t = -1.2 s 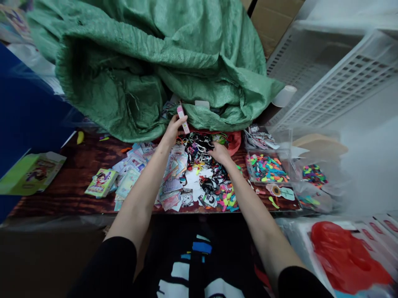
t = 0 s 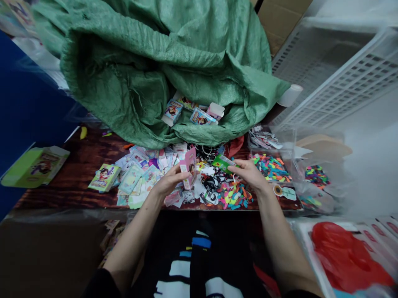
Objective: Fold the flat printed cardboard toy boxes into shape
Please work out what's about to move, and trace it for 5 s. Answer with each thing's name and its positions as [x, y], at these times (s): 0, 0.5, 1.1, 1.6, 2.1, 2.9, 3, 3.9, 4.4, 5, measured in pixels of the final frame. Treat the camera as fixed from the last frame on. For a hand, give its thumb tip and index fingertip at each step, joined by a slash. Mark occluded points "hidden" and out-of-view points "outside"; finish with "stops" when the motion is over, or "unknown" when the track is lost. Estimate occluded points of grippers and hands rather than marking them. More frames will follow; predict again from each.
pink printed toy box: [189, 167] [191, 181] [192, 187] [195, 190] [188, 185] [183, 181] [185, 182] [193, 185] [193, 182] [201, 189]
small green packet: [223, 164] [207, 174] [223, 173] [208, 170] [194, 182] [187, 178] [188, 180] hidden hidden hidden
left hand: [190, 173]/[194, 164] [193, 190]/[196, 182] [197, 199]/[194, 177] [200, 201]/[195, 180] [191, 193]/[186, 175] [186, 187]/[180, 172] [187, 188]/[182, 173] [187, 192]/[189, 175] [190, 191]/[191, 175] [199, 192]/[192, 176]
right hand: [228, 165]/[230, 171] [217, 174]/[215, 174] [223, 170]/[227, 171] [209, 161]/[213, 170] [202, 181]/[203, 188] [192, 187]/[189, 187] [192, 188]/[188, 189] [204, 193]/[200, 196] [199, 183]/[196, 191] [212, 178]/[206, 174]

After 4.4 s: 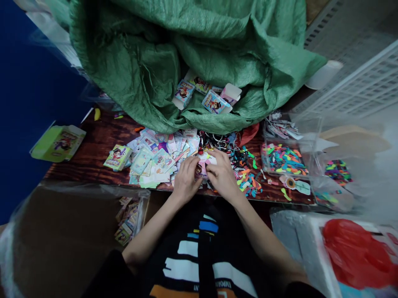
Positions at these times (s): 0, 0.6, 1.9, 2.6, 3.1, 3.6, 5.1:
pink printed toy box: [203, 167] [210, 174] [213, 183] [210, 186] [158, 163] [115, 149] [108, 151]
left hand: [198, 176]/[201, 159] [208, 176]/[201, 161] [210, 183]/[207, 164] [207, 183]/[211, 170] [153, 158]/[149, 146] [131, 155]/[113, 143] [169, 155]/[164, 146]
right hand: [208, 169]/[205, 176] [223, 163]/[217, 160] [215, 170]/[219, 172] [216, 176]/[213, 176] unknown

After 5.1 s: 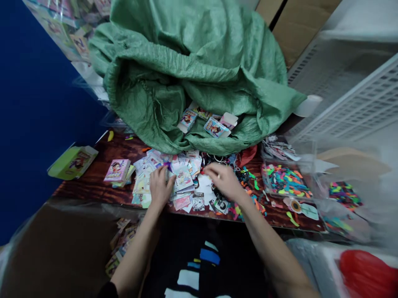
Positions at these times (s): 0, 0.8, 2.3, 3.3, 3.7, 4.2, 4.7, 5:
light blue printed toy box: [216, 128] [223, 162] [180, 187] [189, 193] [195, 194] [199, 190] [196, 190] [193, 192]
white printed card: hidden hidden [194, 181] [213, 181] [209, 188] [209, 186] hidden hidden
left hand: [173, 175]/[168, 166] [202, 188]/[198, 168] [185, 202]/[183, 186] [195, 209]/[187, 187] [197, 205]/[193, 186] [201, 200]/[194, 181] [200, 202]/[192, 181] [199, 203]/[192, 182]
right hand: [207, 169]/[204, 173] [239, 157]/[240, 164] [201, 180]/[200, 187] [218, 177]/[223, 171] [211, 185]/[210, 177] [216, 185]/[210, 178] [224, 207]/[222, 209] [222, 205]/[220, 195]

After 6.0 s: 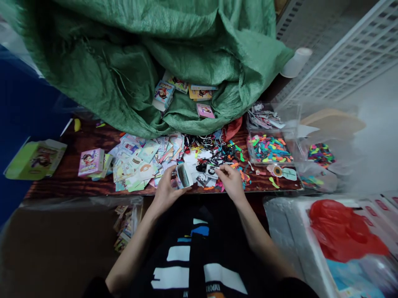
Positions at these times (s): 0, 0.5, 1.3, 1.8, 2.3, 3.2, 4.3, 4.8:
light blue printed toy box: [182, 176] [174, 174] [182, 181] [189, 184] [187, 182] [191, 179] [186, 180] [192, 181]
left hand: [189, 185]/[180, 167] [185, 184]/[175, 166] [193, 191]/[185, 172] [190, 191]/[187, 172] [193, 191]/[187, 170] [188, 188]/[186, 169] [183, 188]/[183, 168] [193, 189]/[190, 169]
right hand: [214, 169]/[217, 174] [220, 155]/[216, 158] [241, 140]/[240, 145] [230, 169]/[228, 168] [232, 166]/[232, 167] [230, 160]/[233, 160] [233, 169]/[231, 170] [236, 166]/[232, 167]

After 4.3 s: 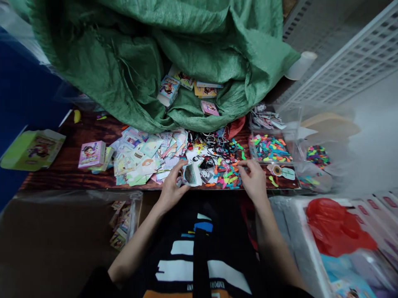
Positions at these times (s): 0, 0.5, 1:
left hand: [187, 183]/[188, 163] [197, 184]/[196, 164] [196, 184]/[194, 164]
right hand: [238, 166]/[236, 167] [239, 164]/[235, 164] [223, 164]/[220, 168]

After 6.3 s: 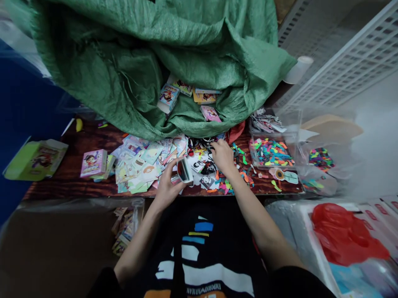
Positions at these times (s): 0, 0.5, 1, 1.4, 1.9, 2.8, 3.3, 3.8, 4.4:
white elastic loop: [216, 143] [220, 140] [242, 151] [234, 149] hidden hidden hidden hidden hidden
left hand: [190, 179]/[182, 159] [187, 183]/[185, 163] [194, 183]/[186, 163] [193, 183]/[183, 163] [191, 183]/[182, 164] [194, 183]/[185, 163] [194, 183]/[185, 163] [192, 184]/[183, 164] [196, 185]/[188, 166]
right hand: [213, 148]/[209, 148] [230, 138]/[231, 139] [252, 145]/[253, 150] [230, 147]/[230, 142] [218, 147]/[218, 146] [235, 138]/[235, 140] [213, 153]/[207, 150] [230, 148]/[227, 147] [232, 150]/[229, 152]

